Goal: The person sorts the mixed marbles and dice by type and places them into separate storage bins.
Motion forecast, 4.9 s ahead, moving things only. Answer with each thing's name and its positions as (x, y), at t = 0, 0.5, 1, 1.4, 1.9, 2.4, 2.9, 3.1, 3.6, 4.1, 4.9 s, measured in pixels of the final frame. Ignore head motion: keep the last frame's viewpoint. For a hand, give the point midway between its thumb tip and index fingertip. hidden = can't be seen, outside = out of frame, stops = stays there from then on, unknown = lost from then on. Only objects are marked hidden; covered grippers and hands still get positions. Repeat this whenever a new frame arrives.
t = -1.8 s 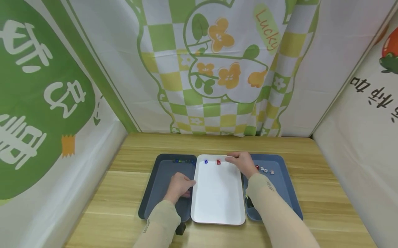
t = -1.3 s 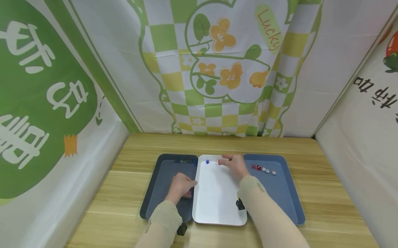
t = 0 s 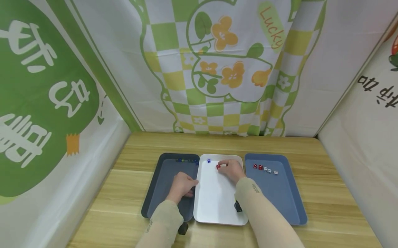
red die: (218, 167) (217, 169) (214, 170) (214, 169) (218, 163) (226, 159) (239, 157) (246, 156) (261, 158) (272, 161) (282, 168)
right hand: (212, 166) (211, 169) (208, 170) (207, 170) (211, 165) (219, 159) (232, 157) (238, 156) (253, 158) (263, 161) (272, 168)

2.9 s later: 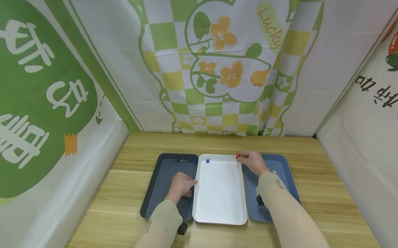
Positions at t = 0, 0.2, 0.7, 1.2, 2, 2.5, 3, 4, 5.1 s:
red die: (238, 156) (244, 156) (260, 158) (271, 161) (281, 168) stops
right hand: (231, 157) (237, 156) (252, 158) (262, 161) (271, 167) (271, 168) (271, 158) (234, 150) (212, 155)

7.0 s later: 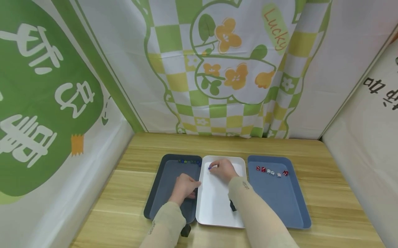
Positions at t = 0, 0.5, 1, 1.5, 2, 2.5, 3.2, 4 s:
small blue die: (210, 167) (209, 169) (214, 163) (225, 157) (243, 156) (253, 159) (257, 170) hidden
right hand: (204, 168) (203, 171) (207, 164) (220, 157) (237, 155) (246, 160) (249, 169) unknown

